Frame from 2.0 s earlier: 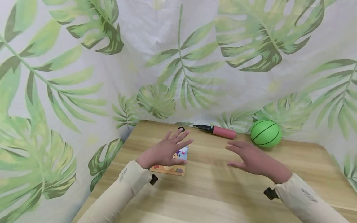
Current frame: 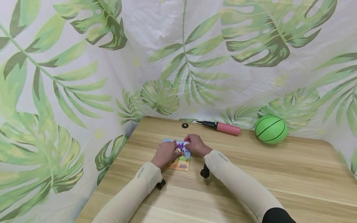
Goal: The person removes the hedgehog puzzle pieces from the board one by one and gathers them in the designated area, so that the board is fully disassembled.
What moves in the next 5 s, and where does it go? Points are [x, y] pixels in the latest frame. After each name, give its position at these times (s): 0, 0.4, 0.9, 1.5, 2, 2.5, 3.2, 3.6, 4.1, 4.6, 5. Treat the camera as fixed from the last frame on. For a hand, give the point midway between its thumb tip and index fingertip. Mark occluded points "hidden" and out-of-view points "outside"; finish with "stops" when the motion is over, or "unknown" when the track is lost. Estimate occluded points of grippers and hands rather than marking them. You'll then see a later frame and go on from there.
blue puzzle piece with pink butterfly: [185, 146] [207, 143] [243, 152] stops
green and purple puzzle piece with sky edge: [178, 144] [178, 144] [178, 144] [178, 144] [178, 144] [176, 143] [175, 145] [175, 145] [208, 138] [225, 146] [223, 148]
right hand: [178, 143] [201, 140] [235, 147] [201, 143] [175, 142] [172, 141] [170, 143] [170, 142] [201, 135] [218, 143] [219, 137]

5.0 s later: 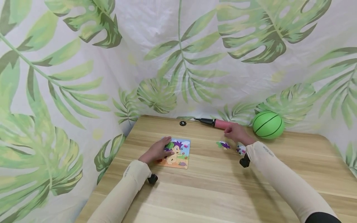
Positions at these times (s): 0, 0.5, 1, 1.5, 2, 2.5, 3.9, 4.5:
blue and green corner puzzle piece: hidden [165, 142] [165, 142] [165, 142] [165, 141] [165, 142] [207, 143] [207, 143]
left hand: [166, 144] [159, 143] [157, 145] [157, 143] [156, 143] [156, 143] [156, 143] [171, 148]
right hand: [217, 135] [187, 129] [164, 140] [162, 139] [161, 139] [160, 139] [202, 135] [184, 141]

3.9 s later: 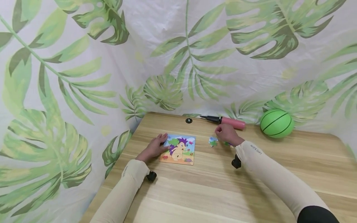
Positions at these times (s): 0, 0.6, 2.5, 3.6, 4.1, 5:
blue and tan puzzle piece with hedgehog nose: [189, 151] [189, 151] [188, 149] [241, 156] [246, 161] [247, 160]
left hand: [162, 140] [177, 145] [178, 148] [178, 148] [179, 148] [166, 145]
right hand: [209, 133] [190, 138] [183, 145] [237, 151] [243, 153] [182, 142]

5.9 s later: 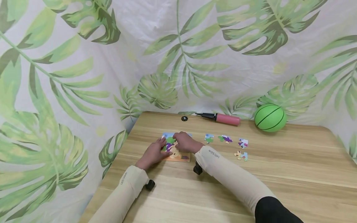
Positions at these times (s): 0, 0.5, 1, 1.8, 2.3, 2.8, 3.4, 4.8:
tan puzzle piece with hedgehog face: [174, 147] [174, 148] [197, 144] [224, 152] stops
right hand: [168, 141] [169, 140] [191, 136] [216, 144] [217, 137] [194, 131] [165, 141] [163, 141]

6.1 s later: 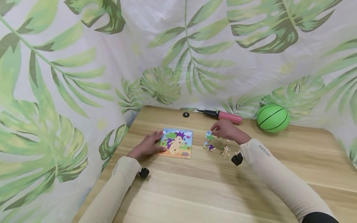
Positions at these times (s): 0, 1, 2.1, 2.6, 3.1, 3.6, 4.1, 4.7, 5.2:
orange corner puzzle piece with gray rock: [185, 154] hidden [215, 149] [248, 165] [246, 169] stops
left hand: [159, 138] [171, 140] [171, 140] unknown
right hand: [204, 133] [176, 148] [210, 143] [241, 157] [238, 160] [220, 138] [178, 137] [168, 145] [166, 146]

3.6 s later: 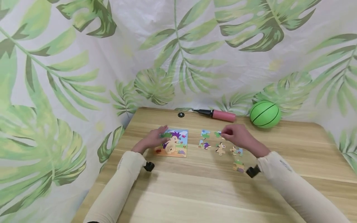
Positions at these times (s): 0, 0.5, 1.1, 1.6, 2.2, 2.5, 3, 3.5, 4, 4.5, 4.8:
orange puzzle piece with hedgehog belly: [171, 151] [171, 151] [171, 151] [171, 151] [171, 151] [169, 150] [172, 145] [213, 151] [221, 163] [221, 163] hidden
left hand: [162, 133] [153, 138] [154, 140] unknown
right hand: [214, 136] [173, 137] [164, 145] [162, 146] [166, 149] [167, 150] [170, 141] [208, 146] [217, 153] [198, 136] [174, 139]

